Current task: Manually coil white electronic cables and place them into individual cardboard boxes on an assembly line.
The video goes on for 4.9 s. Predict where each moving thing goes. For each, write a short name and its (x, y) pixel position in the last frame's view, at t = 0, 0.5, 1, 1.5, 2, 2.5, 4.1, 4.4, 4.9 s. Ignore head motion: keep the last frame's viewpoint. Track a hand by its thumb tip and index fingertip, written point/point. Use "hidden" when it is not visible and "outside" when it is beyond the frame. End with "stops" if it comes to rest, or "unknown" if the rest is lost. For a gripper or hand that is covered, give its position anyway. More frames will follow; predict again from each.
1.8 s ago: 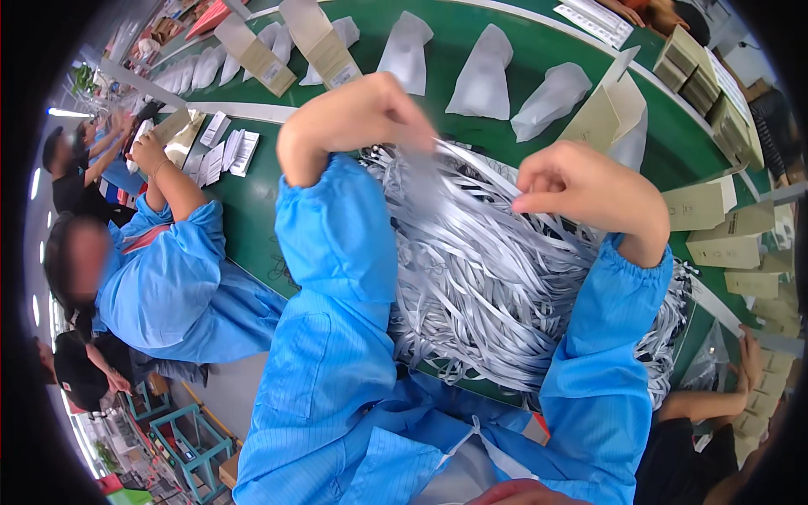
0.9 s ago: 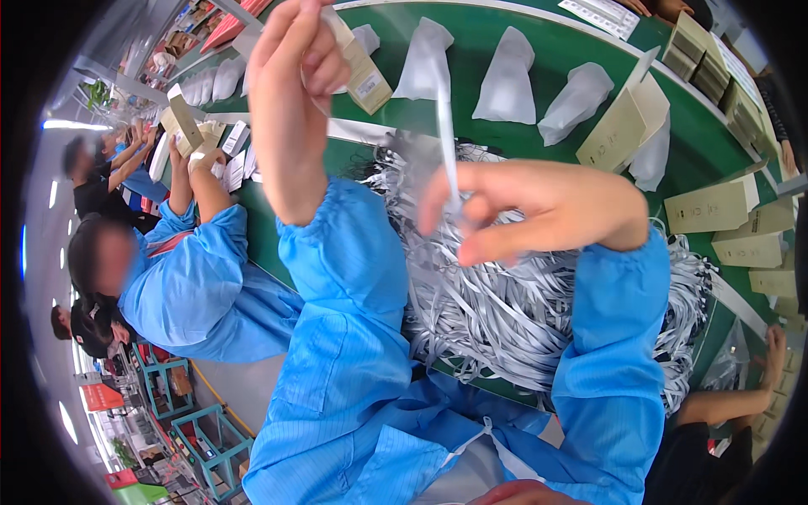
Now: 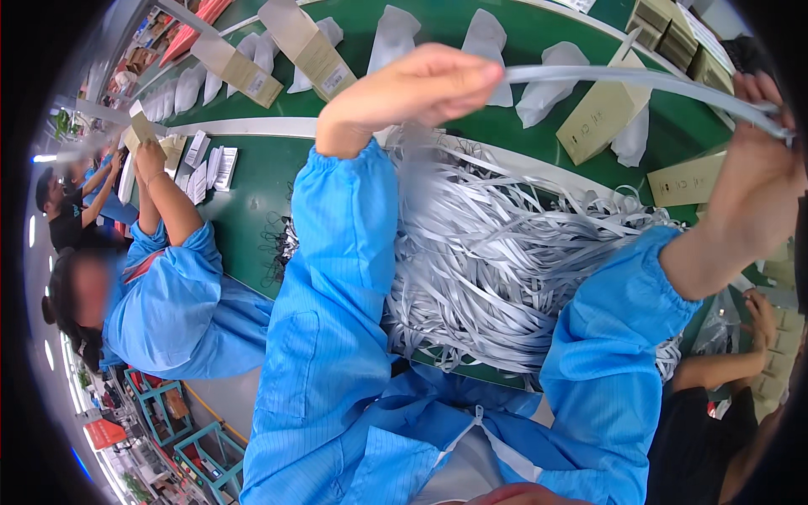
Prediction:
white flat cable: (631, 77) (518, 90) (492, 73) (656, 208) (593, 144) (511, 86) (448, 39) (485, 43) (513, 78)
left hand: (494, 62)/(453, 104) (471, 77)/(428, 96) (475, 74)/(421, 100) (638, 209)/(605, 205) (617, 176)/(577, 187) (496, 25)/(506, 58) outside outside/(514, 10) (430, 13)/outside

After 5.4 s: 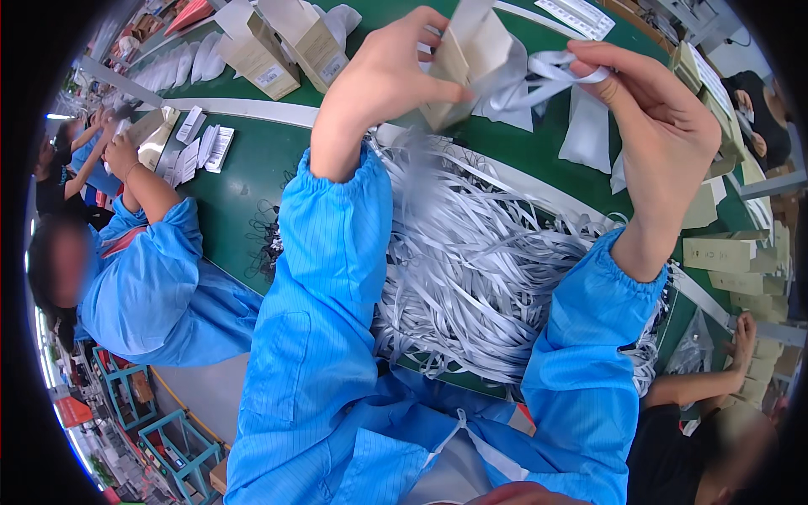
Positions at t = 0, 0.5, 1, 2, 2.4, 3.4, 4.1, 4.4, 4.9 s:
white flat cable: (545, 78) (528, 78) hidden hidden hidden hidden hidden hidden hidden
white flat cable: hidden hidden hidden (575, 168) (531, 92) (554, 113) (627, 153) (611, 141) (587, 124)
small open cardboard box: (465, 66) (501, 117) (539, 164) (608, 140) (685, 172) stops
left hand: (468, 89)/(441, 26) (518, 130)/(495, 52) (581, 136)/(534, 14) (555, 162)/(540, 158) (558, 26)/(591, 36) outside (578, 183)/(552, 199) (633, 90)/(580, 77) (621, 163)/(576, 166)
right hand: (593, 68)/(585, 46) (540, 101)/(532, 52) (552, 95)/(569, 68) (633, 121)/(637, 103) (642, 126)/(642, 81) (625, 14)/(506, 12) (750, 116)/(703, 80) (620, 57)/(615, 81) (598, 40)/(601, 101)

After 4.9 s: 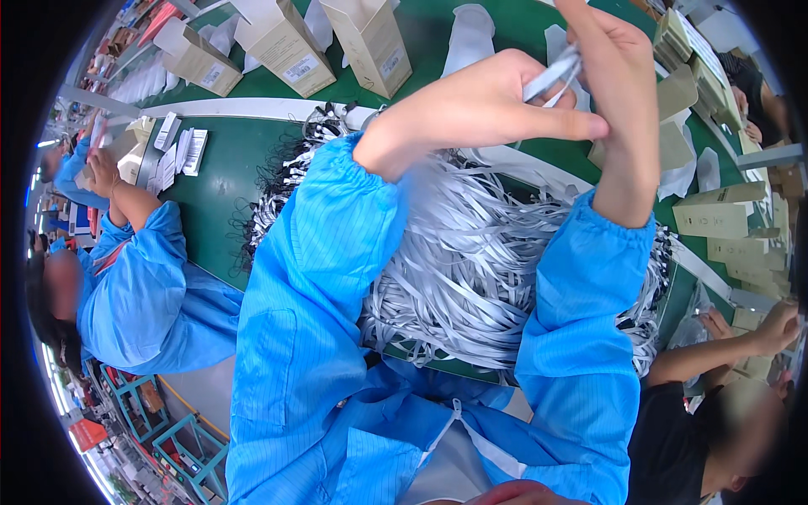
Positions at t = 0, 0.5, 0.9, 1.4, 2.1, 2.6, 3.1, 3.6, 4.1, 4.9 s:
white flat cable: (553, 78) (519, 68) (529, 73) (512, 44) (533, 84) (539, 104) (576, 66) (609, 36) (559, 9) hidden
small open cardboard box: (673, 124) (673, 124) (673, 124) (662, 150) (665, 150) (660, 148) (649, 143) stops
small open cardboard box: (370, 48) (370, 48) (370, 48) (370, 48) (370, 48) (370, 48) (423, 19) outside (484, 43) (607, 89)
left hand: (597, 118)/(545, 126) outside/(550, 14) (497, 3)/(541, 27) (509, 4)/(512, 64) (492, 3)/(591, 90) outside/(578, 53) outside (506, 60)/outside (539, 34)/outside (531, 101)/(526, 63)
right hand: outside/(568, 53) outside/(523, 25) (661, 38)/(645, 28) (700, 130)/(692, 125) (716, 134)/(712, 126) (567, 117)/(546, 72) (638, 81)/(626, 63) (653, 55)/(653, 25) (579, 20)/outside (638, 63)/(640, 52)

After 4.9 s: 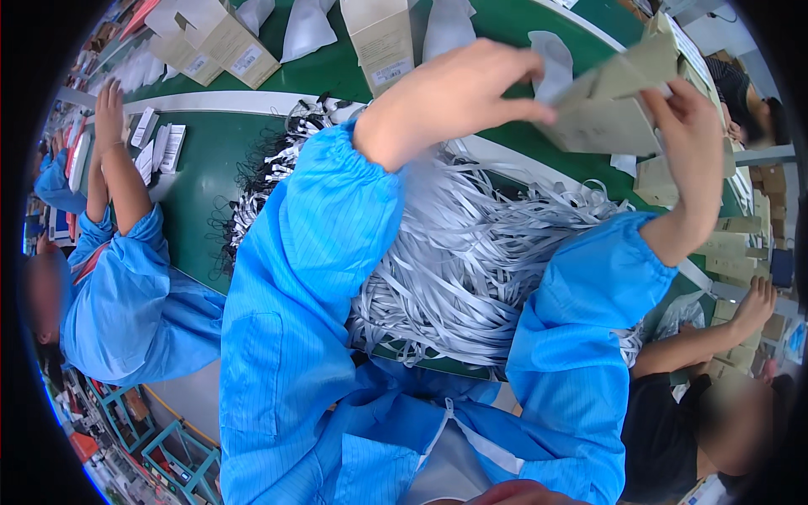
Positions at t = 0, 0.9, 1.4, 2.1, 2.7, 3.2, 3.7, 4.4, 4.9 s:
white flat cable: hidden (603, 96) (583, 91) (615, 73) (558, 102) (552, 101) (527, 31) hidden hidden
small open cardboard box: (612, 107) (653, 193) stops
small open cardboard box: (381, 48) (381, 48) (381, 48) (381, 48) (381, 48) (381, 48) (381, 48) (481, 67) (611, 89)
left hand: (540, 113)/(537, 75) (581, 77)/(564, 27) (462, 67)/outside (605, 69)/(628, 67) outside/(570, 56) (576, 39)/(560, 12) (467, 33)/outside (426, 127)/(433, 105) (473, 136)/(470, 121)
right hand: (641, 83)/(643, 71) (537, 142)/(492, 80) (607, 118)/(582, 128) (688, 110)/(673, 99) (579, 99)/(567, 51) (586, 100)/(574, 76) (562, 29)/(560, 12) (482, 53)/(507, 35) (634, 93)/(646, 96)

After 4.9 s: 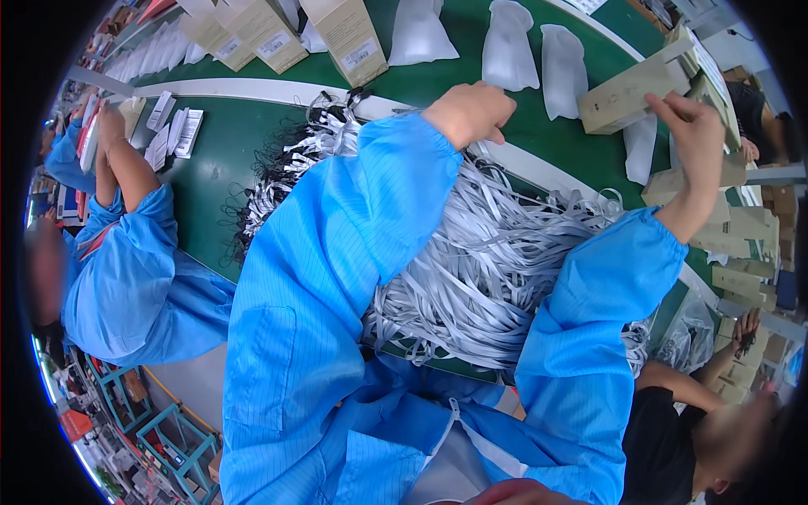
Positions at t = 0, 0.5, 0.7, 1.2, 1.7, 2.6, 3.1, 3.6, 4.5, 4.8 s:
white flat cable: (480, 149) (484, 152) (489, 150) (494, 115) (510, 87) (682, 145) (555, 55) (618, 42) hidden hidden
small open cardboard box: (631, 95) (632, 119) (636, 128) (676, 182) stops
small open cardboard box: (347, 40) (347, 40) (347, 40) (347, 40) (347, 40) (347, 40) (347, 40) (347, 40) (537, 81) (539, 82)
left hand: (493, 135)/(490, 120) (492, 140)/(498, 130) (490, 138)/(497, 128) (521, 97)/(523, 92) unknown
right hand: (653, 99)/(665, 104) (660, 135)/(663, 132) (666, 146)/(665, 129) (717, 137)/(724, 106) (543, 221)/(495, 168) unknown

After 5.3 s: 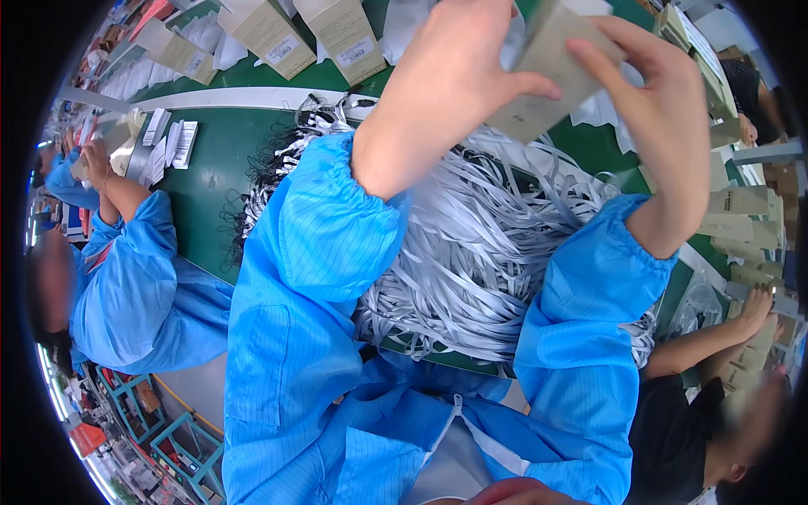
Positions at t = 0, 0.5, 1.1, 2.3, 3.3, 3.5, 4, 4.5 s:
white flat cable: hidden (528, 131) (592, 20) (545, 14) outside (554, 10) (598, 11) outside
small open cardboard box: (552, 76) (591, 91) (592, 69) stops
small open cardboard box: (343, 38) (343, 38) (343, 38) (343, 38) (343, 38) (343, 38) (405, 29) (526, 26)
left hand: (547, 65)/(518, 13) (510, 117)/(505, 103) (567, 19)/(556, 18) (484, 4)/(497, 13) outside (531, 23)/outside (437, 2)/outside (492, 63)/outside
right hand: (581, 50)/(587, 33) (617, 84)/(614, 71) (676, 79)/(685, 52) (711, 23)/(679, 11) outside outside outside unknown

